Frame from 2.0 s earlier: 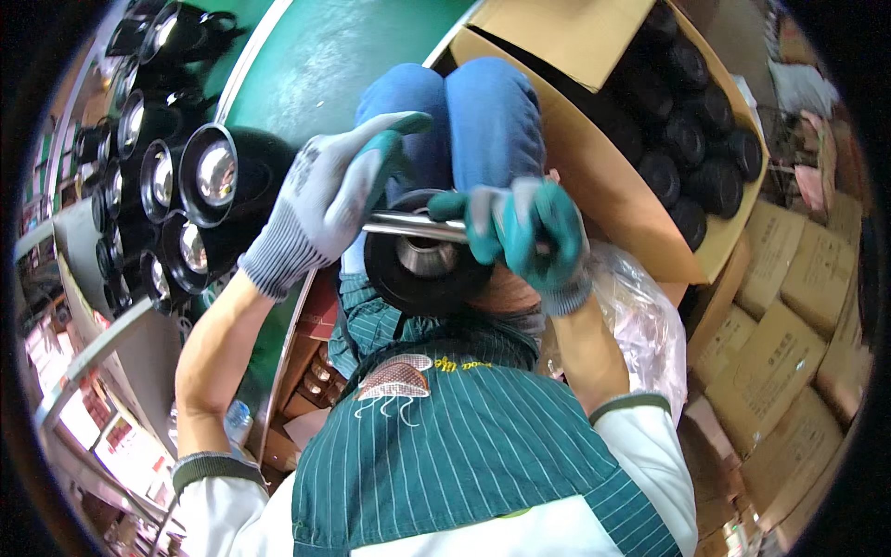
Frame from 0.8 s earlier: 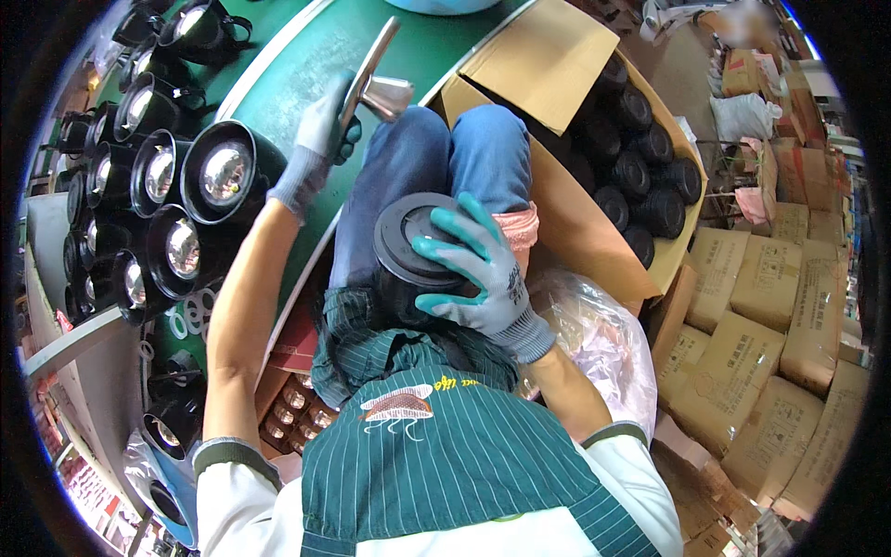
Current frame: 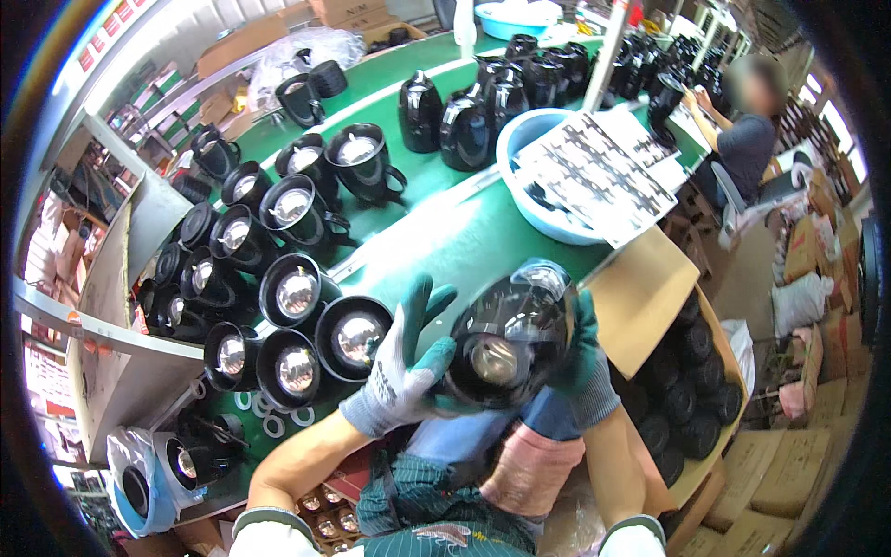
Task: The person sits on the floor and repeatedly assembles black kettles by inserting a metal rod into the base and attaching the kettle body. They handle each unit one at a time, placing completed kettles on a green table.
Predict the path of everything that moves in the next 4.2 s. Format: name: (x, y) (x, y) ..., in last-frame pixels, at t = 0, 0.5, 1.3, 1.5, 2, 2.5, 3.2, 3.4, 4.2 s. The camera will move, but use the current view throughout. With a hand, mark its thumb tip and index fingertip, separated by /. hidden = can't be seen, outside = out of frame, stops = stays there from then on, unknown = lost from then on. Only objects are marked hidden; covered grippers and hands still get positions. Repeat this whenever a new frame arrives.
black kettle: (512, 334) (438, 173) (433, 145) stops
black kettle: (365, 163) (365, 163) (381, 168) (374, 175) (554, 342) (420, 419) (443, 429) (464, 446) (455, 450)
round black base cap: hidden hidden hidden hidden hidden hidden (628, 464) (576, 483) (552, 474)
left hand: (480, 404)/(459, 332) (443, 184)/(425, 152) (369, 189)/(370, 167) (366, 205)/(370, 183) (378, 351)/(379, 311) (442, 410)/(449, 403) (451, 418)/(458, 414) (429, 407)/(435, 403) (434, 418)/(436, 394)
right hand: (582, 301)/(552, 287) (471, 205)/(440, 215) (472, 156)/(468, 161) (418, 198)/(427, 145) (585, 438)/(622, 406) (579, 517)/(598, 487) (592, 509)/(646, 407) (537, 541)/(595, 431) (526, 515)/(557, 428)

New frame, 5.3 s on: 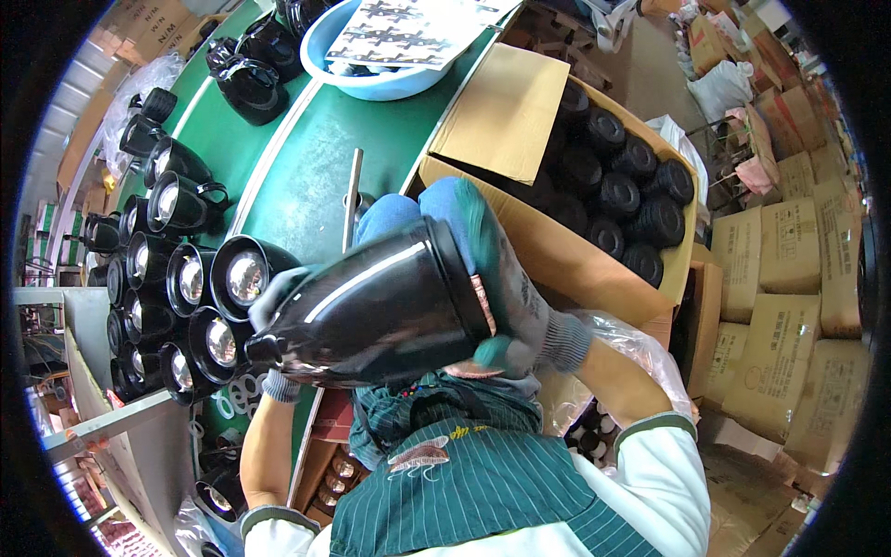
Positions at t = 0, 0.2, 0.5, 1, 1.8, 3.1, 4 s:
metal T-handle wrench: (355, 202) (355, 202) (355, 202) (355, 202) (355, 202) (410, 235) (411, 289)
black kettle: (376, 312) (386, 297) (370, 297) (379, 302) (481, 290) (426, 312) (426, 312)
round black base cap: (462, 278) (483, 260) (457, 266) (489, 267) hidden (424, 298) (424, 298)
left hand: (313, 292)/(308, 271) (317, 292)/(307, 263) (337, 299)/(323, 270) (308, 293)/(299, 258) (403, 380)/(369, 258) (384, 271)/(384, 220) (432, 329)/(399, 276)
right hand: (454, 325)/(452, 236) (478, 282)/(463, 229) (468, 362)/(453, 216) (465, 301)/(484, 259) (520, 222)/(474, 229) (506, 205)/(436, 193) (409, 219)/(372, 228)

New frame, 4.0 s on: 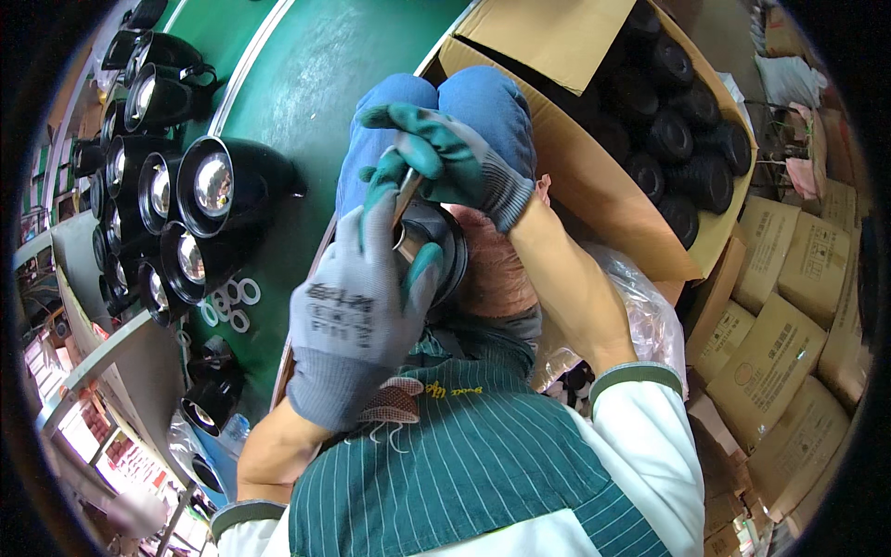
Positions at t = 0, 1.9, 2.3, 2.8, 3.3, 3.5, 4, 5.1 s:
metal T-handle wrench: (405, 206) (342, 82) (330, 87) stops
black kettle: (429, 272) (427, 246) (435, 57) (204, 0) outside stops
black kettle: (234, 185) (234, 185) (234, 185) (234, 185) (234, 185) (220, 189) (323, 149) (346, 179)
round black base cap: (429, 256) (427, 230) outside hidden hidden hidden hidden hidden
left hand: (426, 264)/(387, 192) (353, 96)/(325, 100) (337, 208)/(259, 132) outside (153, 6)/(139, 8) (85, 135)/(79, 117) (227, 243)/(233, 193) (327, 219)/(343, 198)
right hand: (413, 112)/(364, 120) (447, 318)/(456, 212) outside (272, 35)/(279, 29) (256, 243)/(218, 207) (260, 222)/(252, 209) (406, 223)/(420, 168) (600, 147)/(655, 112)

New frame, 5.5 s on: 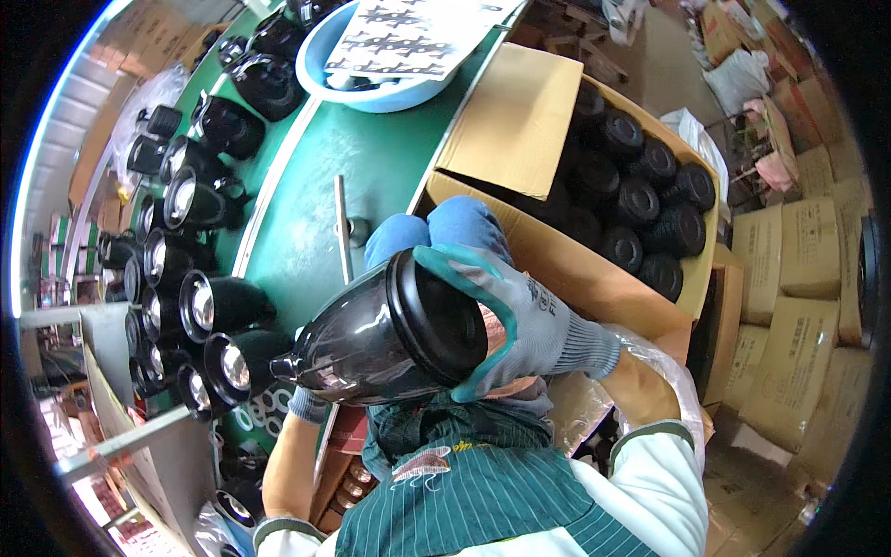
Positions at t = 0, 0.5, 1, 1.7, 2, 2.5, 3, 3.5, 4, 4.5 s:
metal T-handle wrench: (347, 230) (347, 230) (347, 230) (347, 230) (347, 230) (347, 230) (347, 230) (352, 214) (402, 302) (432, 334)
black kettle: (379, 337) (362, 359) (361, 342) (353, 327) (361, 339) (373, 350) (478, 333) (426, 331) (443, 380) (443, 380)
round black base cap: (440, 317) (437, 343) (454, 325) (440, 279) (423, 318) (473, 299) (461, 323) (450, 346) (439, 368) (439, 368)
left hand: (337, 336)/(352, 318) (319, 349)/(334, 332) (303, 322)/(307, 303) (287, 333)/(267, 305) (313, 346)/(308, 320) (288, 348)/(286, 318) (381, 448)/(361, 324) (362, 234)/(318, 218) (382, 343)/(387, 269) (424, 341)/(417, 314)
right hand: (469, 401)/(438, 263) (440, 426)/(409, 292) (443, 393)/(423, 269) (423, 319)/(409, 242) (415, 421)/(368, 278) (468, 319)/(441, 267) (499, 254)/(451, 251) (402, 349)/(394, 299) (509, 251)/(453, 242) (472, 279)/(433, 270)

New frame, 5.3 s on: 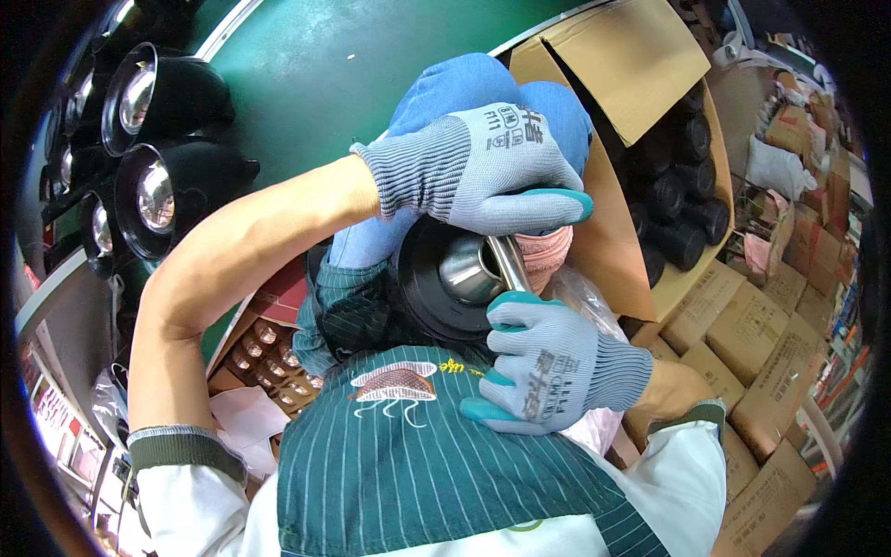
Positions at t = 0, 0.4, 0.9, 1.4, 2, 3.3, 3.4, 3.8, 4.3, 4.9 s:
metal T-handle wrench: (497, 262) (490, 273) (500, 253) (429, 233) (427, 165) (308, 73) stops
black kettle: (443, 285) (443, 285) (443, 285) (435, 278) (436, 298) (546, 146) (524, 57) hidden hidden hidden
round black base cap: (454, 274) (454, 274) (454, 274) (449, 270) (436, 272) (643, 109) (622, 32) hidden hidden hidden
left hand: (575, 222)/(559, 207) (609, 250)/(588, 237) (577, 197)/(561, 146) (488, 246)/(410, 214) (462, 266)/(413, 195) (353, 133)/(314, 66) (374, 187)/(341, 95) unknown
right hand: (483, 408)/(516, 388) (417, 410)/(457, 404) (415, 424)/(430, 389) (515, 332)/(509, 261) (467, 102)/(434, 118) (664, 180)/(631, 104) (666, 65)/(590, 18) outside outside (465, 58)/outside

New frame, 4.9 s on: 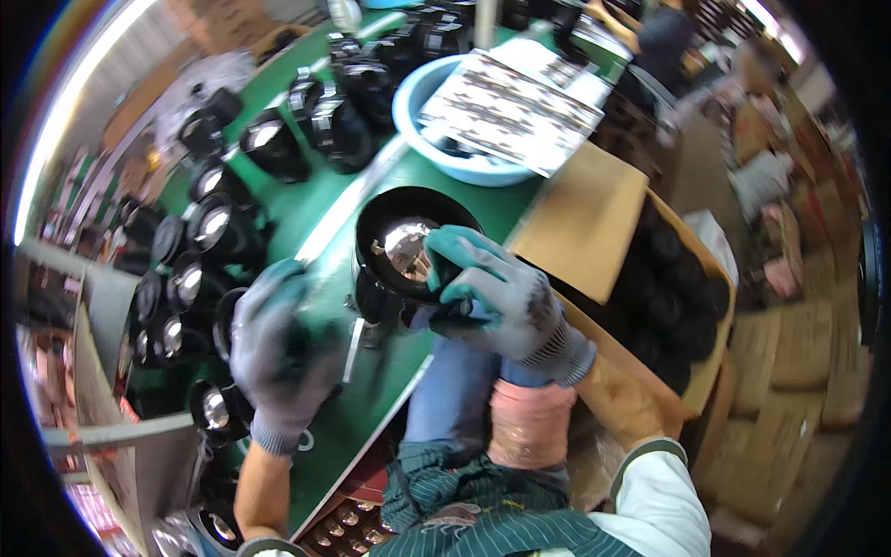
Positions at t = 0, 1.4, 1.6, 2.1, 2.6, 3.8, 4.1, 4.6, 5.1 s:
black kettle: (411, 255) (433, 391) (455, 411) (466, 430) (455, 418) (445, 411) (457, 426) (451, 413) (492, 370)
round black base cap: hidden (591, 381) (563, 412) (553, 409) (558, 423) (545, 387) (545, 395) (555, 426) (589, 330)
left hand: (317, 330)/(291, 280) (404, 384)/(419, 364) (397, 401)/(408, 375) (419, 432)/(412, 400) (393, 407)/(392, 374) (376, 408)/(378, 378) (409, 427)/(419, 397) (354, 397)/(368, 372) (435, 421)/(427, 373)
right hand: (450, 330)/(450, 284) (588, 429)/(615, 316) (553, 481)/(571, 367) (549, 436)/(528, 363) (547, 467)/(571, 358) (535, 419)/(522, 366) (540, 387)/(514, 362) (562, 465)/(559, 374) (616, 360)/(568, 313)

